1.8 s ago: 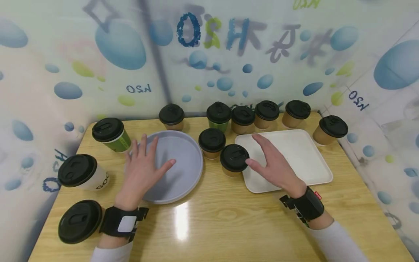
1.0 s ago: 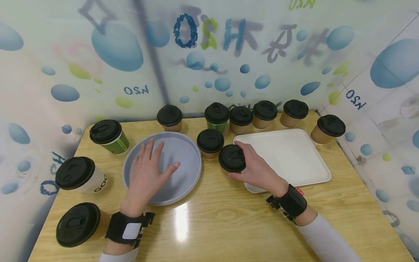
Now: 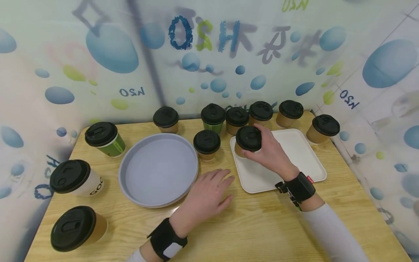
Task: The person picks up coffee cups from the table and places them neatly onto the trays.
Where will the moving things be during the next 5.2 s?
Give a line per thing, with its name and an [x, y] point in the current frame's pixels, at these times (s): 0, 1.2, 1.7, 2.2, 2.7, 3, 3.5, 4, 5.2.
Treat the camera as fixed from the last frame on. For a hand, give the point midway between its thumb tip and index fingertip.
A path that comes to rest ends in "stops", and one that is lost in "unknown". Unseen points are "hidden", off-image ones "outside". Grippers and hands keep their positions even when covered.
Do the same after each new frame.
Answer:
brown paper cup with black lid: [260, 114] [260, 114] [260, 114] [260, 115] [259, 115] [264, 114] [271, 120] [272, 129] [268, 137]
left hand: [229, 187] [235, 199] [232, 200] [233, 202] unknown
right hand: [246, 138] [242, 137] [267, 112] [260, 111] [259, 110] [264, 110] [271, 116] [272, 127] [267, 134]

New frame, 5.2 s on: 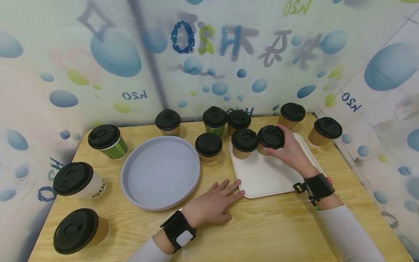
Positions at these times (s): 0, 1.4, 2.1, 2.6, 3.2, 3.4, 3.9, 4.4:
brown paper cup with black lid: [325, 131] [324, 131] [327, 132] [328, 132] [323, 129] [317, 131] [306, 134] [298, 139]
right hand: [269, 137] [328, 118] [331, 124] [329, 128] [325, 125] [319, 127] [307, 131] [299, 135]

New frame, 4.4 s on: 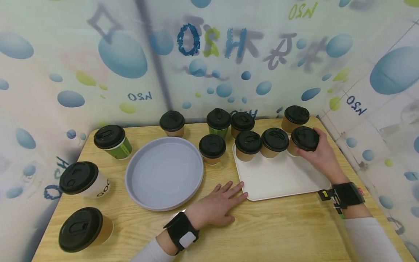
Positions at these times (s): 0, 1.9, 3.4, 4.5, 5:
brown paper cup with black lid: [295, 118] [295, 118] [295, 114] [328, 111] [313, 130]
right hand: [303, 138] [314, 131] [295, 110] [329, 105] [312, 125]

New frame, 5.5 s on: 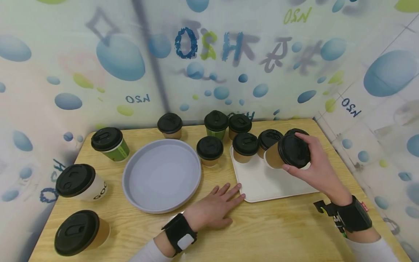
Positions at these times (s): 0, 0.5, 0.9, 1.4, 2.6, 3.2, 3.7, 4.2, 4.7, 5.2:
brown paper cup with black lid: [288, 151] [267, 168] [260, 171] stops
white rectangular tray: [278, 170] [278, 170] [278, 170] [278, 170] [285, 166] stops
right hand: [286, 150] [265, 165] [259, 169] [253, 172] [285, 156] [283, 156] [251, 167] [221, 162] [212, 154] [208, 152]

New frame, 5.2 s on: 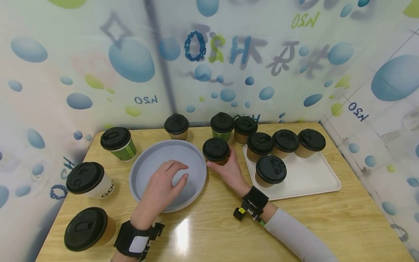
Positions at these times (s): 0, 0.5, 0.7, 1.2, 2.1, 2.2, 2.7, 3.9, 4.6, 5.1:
brown paper cup with black lid: [216, 152] [215, 152] [217, 154] [225, 164] [282, 166] [291, 164] [321, 158] [305, 165] [299, 167] [299, 168]
left hand: [184, 173] [184, 173] [183, 173] [185, 172] [212, 185] [217, 188] [243, 207] [250, 215] stops
right hand: [214, 153] [212, 152] [213, 154] [220, 164] [275, 167] [284, 166] [311, 160] [302, 167] [295, 170] [295, 171]

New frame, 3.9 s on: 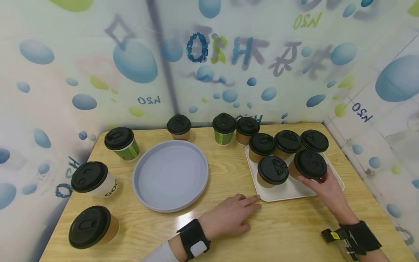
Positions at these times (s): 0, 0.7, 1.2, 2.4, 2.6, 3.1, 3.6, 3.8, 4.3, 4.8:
left hand: [252, 215] [252, 215] [252, 214] [237, 162] [231, 148] [221, 125] [217, 124] [217, 126] [220, 131] [220, 132]
right hand: [304, 168] [297, 171] [297, 172] [324, 165] [325, 165] [324, 166] stops

